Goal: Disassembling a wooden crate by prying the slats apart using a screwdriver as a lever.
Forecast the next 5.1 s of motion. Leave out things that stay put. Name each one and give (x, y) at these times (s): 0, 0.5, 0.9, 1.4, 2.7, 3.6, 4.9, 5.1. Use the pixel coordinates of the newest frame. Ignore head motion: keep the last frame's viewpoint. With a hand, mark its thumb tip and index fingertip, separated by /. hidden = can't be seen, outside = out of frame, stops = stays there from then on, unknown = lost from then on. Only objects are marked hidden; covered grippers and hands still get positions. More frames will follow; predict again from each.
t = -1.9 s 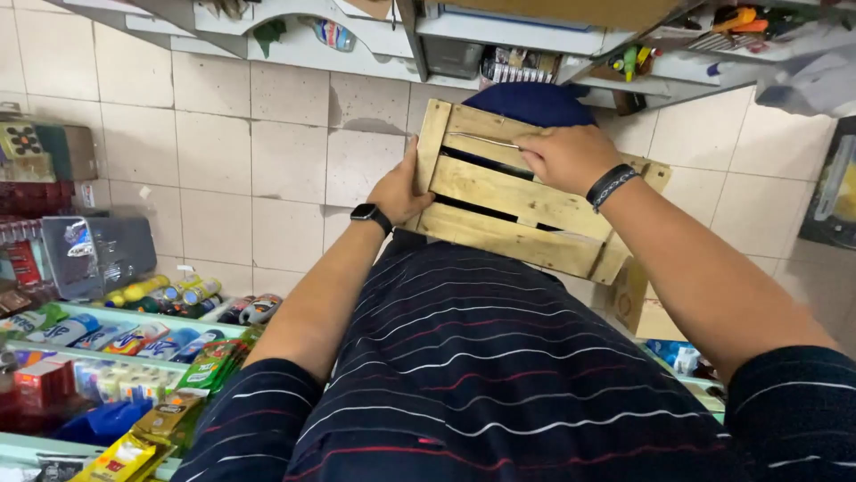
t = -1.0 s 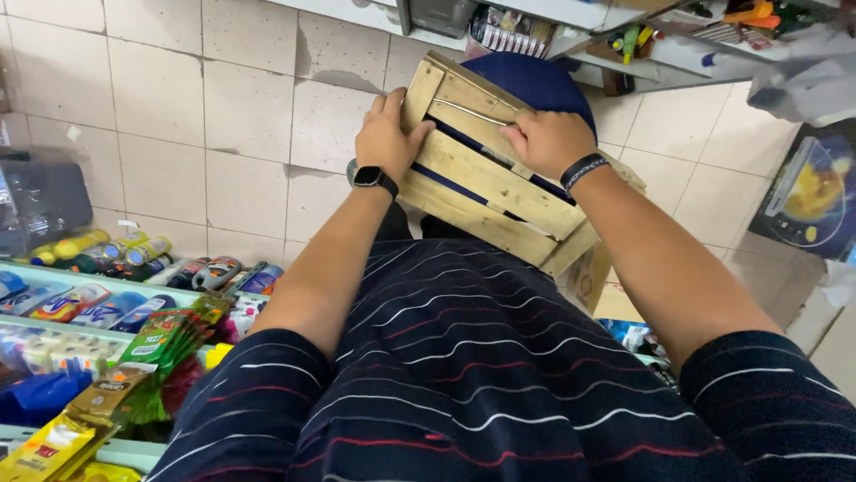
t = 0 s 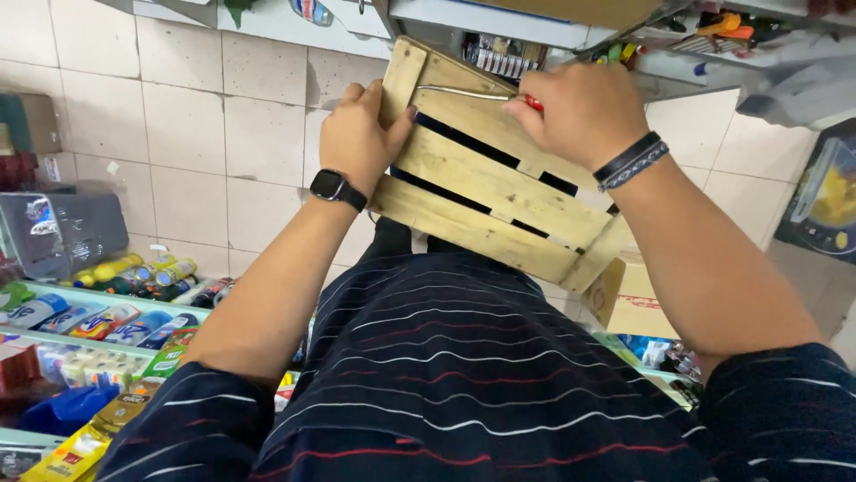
wooden slatted crate: (498, 167) (521, 144) (518, 150) (499, 179) (483, 176) (472, 168) stops
red-handled screwdriver: (500, 98) (479, 105) (471, 117) (469, 133) (454, 124) (464, 106) (462, 97) (453, 96)
short wooden slat: (392, 118) (400, 152) (396, 150) (389, 153) (388, 147) (398, 139) stops
left hand: (412, 110)/(382, 102) (418, 130)/(391, 133) (414, 129)/(386, 122) (404, 149)/(378, 129) (487, 160)/(476, 156) (500, 156)/(488, 149) stops
right hand: (510, 102)/(543, 111) (489, 113)/(504, 117) (479, 127)/(497, 134) (480, 144)/(494, 146) (459, 136)/(487, 155) (472, 115)/(503, 115) (466, 100)/(499, 107) (457, 100)/(494, 110)

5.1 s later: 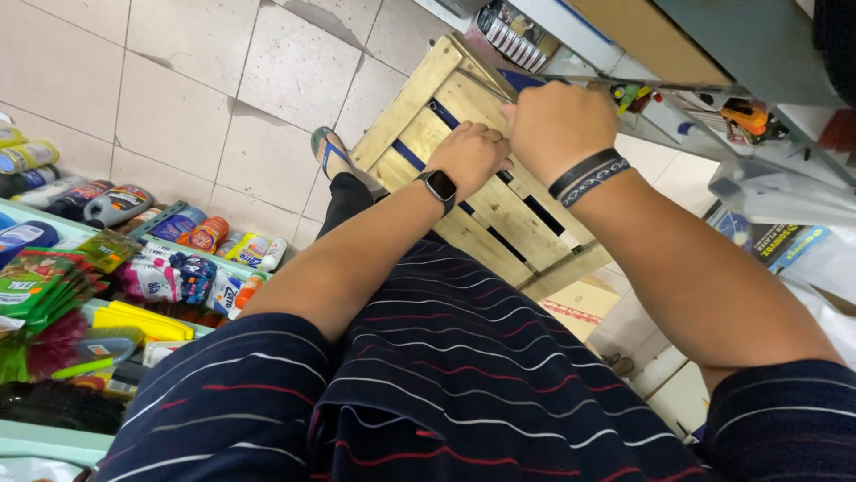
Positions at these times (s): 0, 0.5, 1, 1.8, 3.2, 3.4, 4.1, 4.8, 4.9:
wooden slatted crate: (484, 171) (489, 168) (490, 166) (492, 167) (493, 164) (494, 163) (491, 164) (503, 170) (501, 175)
red-handled screwdriver: (502, 98) (527, 93) (517, 94) (503, 84) (540, 55) (540, 55) (544, 39) (562, 129) (563, 129)
short wooden slat: (405, 104) (413, 103) (411, 100) (410, 96) (418, 92) (415, 91) (413, 86) (404, 97) (383, 93)
left hand: (512, 167)/(501, 160) (516, 166)/(505, 165) (515, 164)/(503, 163) (514, 160)/(502, 160) (519, 166)/(505, 161) (518, 163)/(507, 160) (520, 166)/(513, 157) (429, 93)/(396, 66) (407, 87)/(381, 75)
right hand: (507, 106)/(540, 130) (539, 103)/(570, 115) (523, 100)/(553, 118) (510, 91)/(551, 117) (540, 59)/(578, 65) (542, 59)/(582, 71) (548, 47)/(601, 59) (534, 169)/(577, 175) (535, 168)/(579, 173)

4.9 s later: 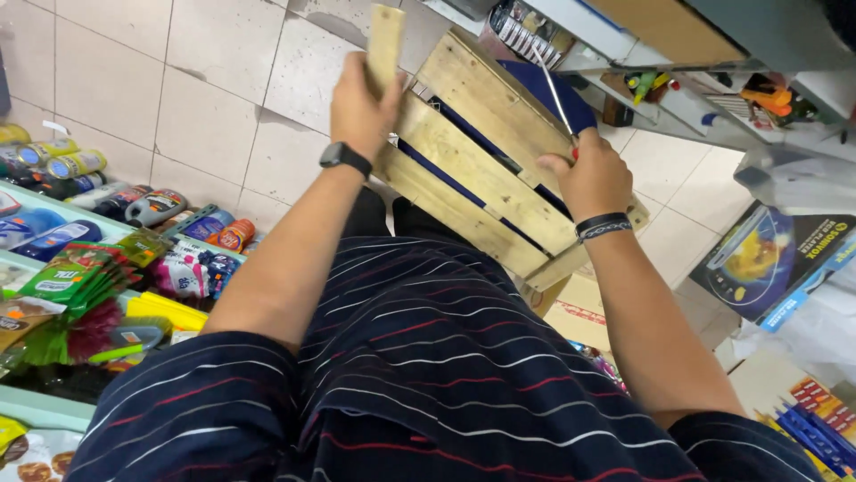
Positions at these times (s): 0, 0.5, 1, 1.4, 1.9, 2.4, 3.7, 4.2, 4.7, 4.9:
wooden slatted crate: (502, 163) (500, 162) (501, 161) (506, 157) (522, 166) (550, 137) (522, 150) (532, 155) (491, 116) (484, 106)
red-handled screwdriver: (563, 115) (526, 150) (510, 130) (524, 119) (537, 112) (532, 64) (468, 151) (475, 135) (435, 129) (444, 149)
short wooden slat: (381, 83) (347, 101) (354, 97) (362, 83) (345, 83) (337, 96) (356, 81) (359, 55) (384, 54) (386, 60)
left hand: (404, 76)/(379, 66) (358, 70)/(340, 83) (361, 56)/(344, 69) (367, 37)/(350, 51) (347, 39)/(335, 59) (327, 55)/(317, 75) (349, 98)/(363, 86) (351, 56)/(352, 51) (373, 81)/(385, 50) (372, 83)/(386, 57)
right hand: (535, 156)/(581, 159) (510, 199)/(570, 128) (497, 186)/(549, 103) (508, 171)/(560, 93) (534, 155)/(571, 96) (541, 114)/(562, 42) (432, 162)/(471, 161) (437, 139)/(474, 150) (421, 137)/(435, 152) (438, 168)/(444, 176)

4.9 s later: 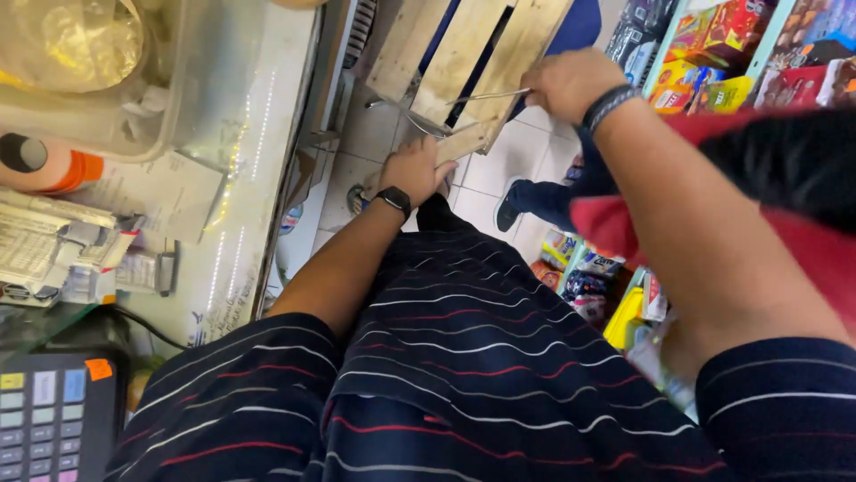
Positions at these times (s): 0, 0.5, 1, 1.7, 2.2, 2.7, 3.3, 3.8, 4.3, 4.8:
wooden slatted crate: (468, 60) (468, 60) (485, 31) outside outside outside outside outside outside outside
red-handled screwdriver: (508, 94) (529, 97) (583, 78) (611, 40) (648, 20) (590, 42) (598, 33) (599, 33) (612, 44) (605, 39)
short wooden slat: (435, 154) (427, 155) (452, 139) (480, 123) (499, 86) (490, 125) (498, 135) (501, 141) (515, 143) (515, 142)
left hand: (454, 164)/(431, 154) (453, 160)/(434, 149) (483, 146)/(458, 131) (521, 128)/(485, 105) (550, 97)/(506, 68) (530, 127)/(493, 109) (540, 121)/(495, 121) (542, 123)/(499, 126) (549, 121)/(513, 138) (549, 117)/(514, 137)
right hand: (528, 97)/(531, 90) (533, 95)/(577, 85) (577, 86)/(629, 67) (618, 43)/(652, 27) (649, 28)/(690, 21) (598, 47)/(627, 24) (604, 34)/(646, 7) (600, 31)/(652, 0) (638, 28)/outside (628, 28)/(649, 3)

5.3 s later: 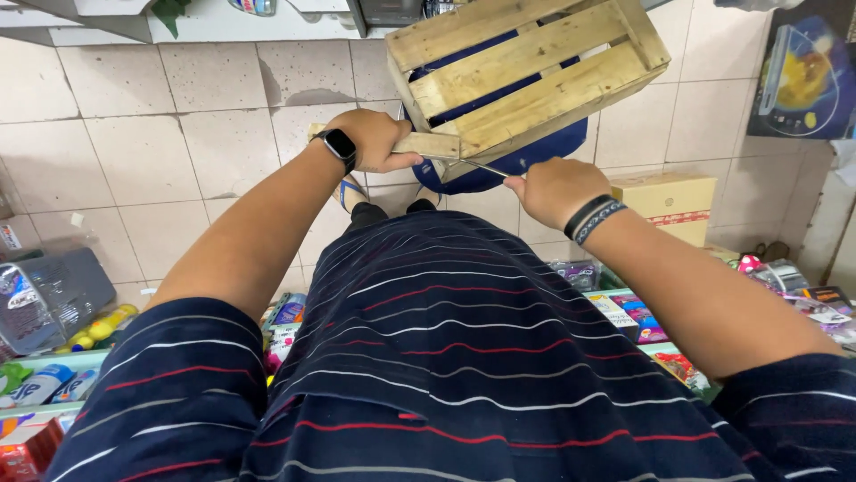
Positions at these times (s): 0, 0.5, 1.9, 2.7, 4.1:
red-handled screwdriver: (498, 171) (480, 156) (474, 140) (461, 127) (482, 142)
short wooden slat: (388, 141) (382, 139) (377, 147) (359, 145) (388, 188)
left hand: (421, 160)/(392, 146) (418, 158)/(391, 145) (410, 160)/(387, 147) (400, 154)/(367, 141) (412, 197)/(386, 193)
right hand: (510, 176)/(542, 206) (507, 151)/(533, 165) (480, 140)/(527, 159) (481, 127)/(476, 134) (489, 157)/(503, 182)

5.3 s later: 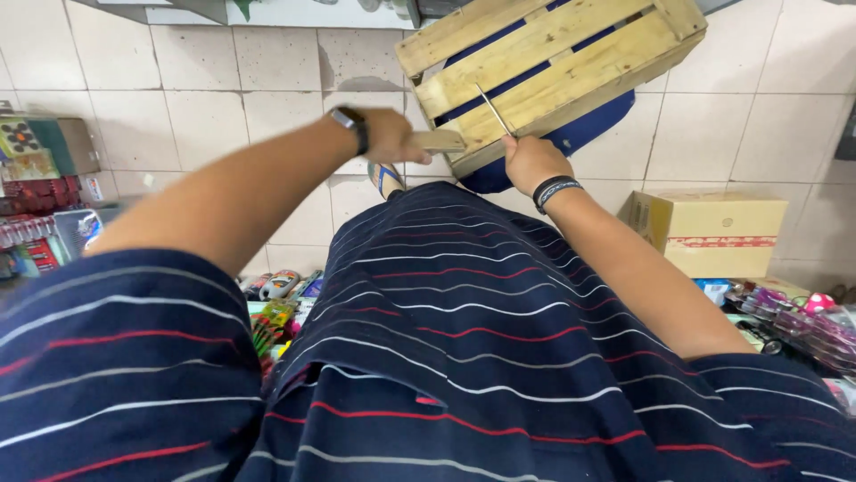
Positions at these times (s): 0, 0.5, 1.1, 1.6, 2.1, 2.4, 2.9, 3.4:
wooden slatted crate: (548, 70) (544, 71) (544, 62) (549, 73) (544, 54) (533, 50) (533, 50) (521, 47)
red-handled screwdriver: (502, 120) (502, 121) (505, 117) (502, 121) (502, 118) (499, 118) (526, 120) (528, 116)
short wooden slat: (407, 139) (409, 170) (397, 115) (348, 64) (310, 58) (293, 65) (253, 90) (265, 89)
left hand: (434, 168)/(402, 156) (428, 179)/(406, 174) (413, 117)/(412, 113) (371, 65)/(363, 72) (343, 65)/(322, 79) (326, 81)/(305, 74) (242, 59)/(267, 83) (267, 70)/(278, 86)

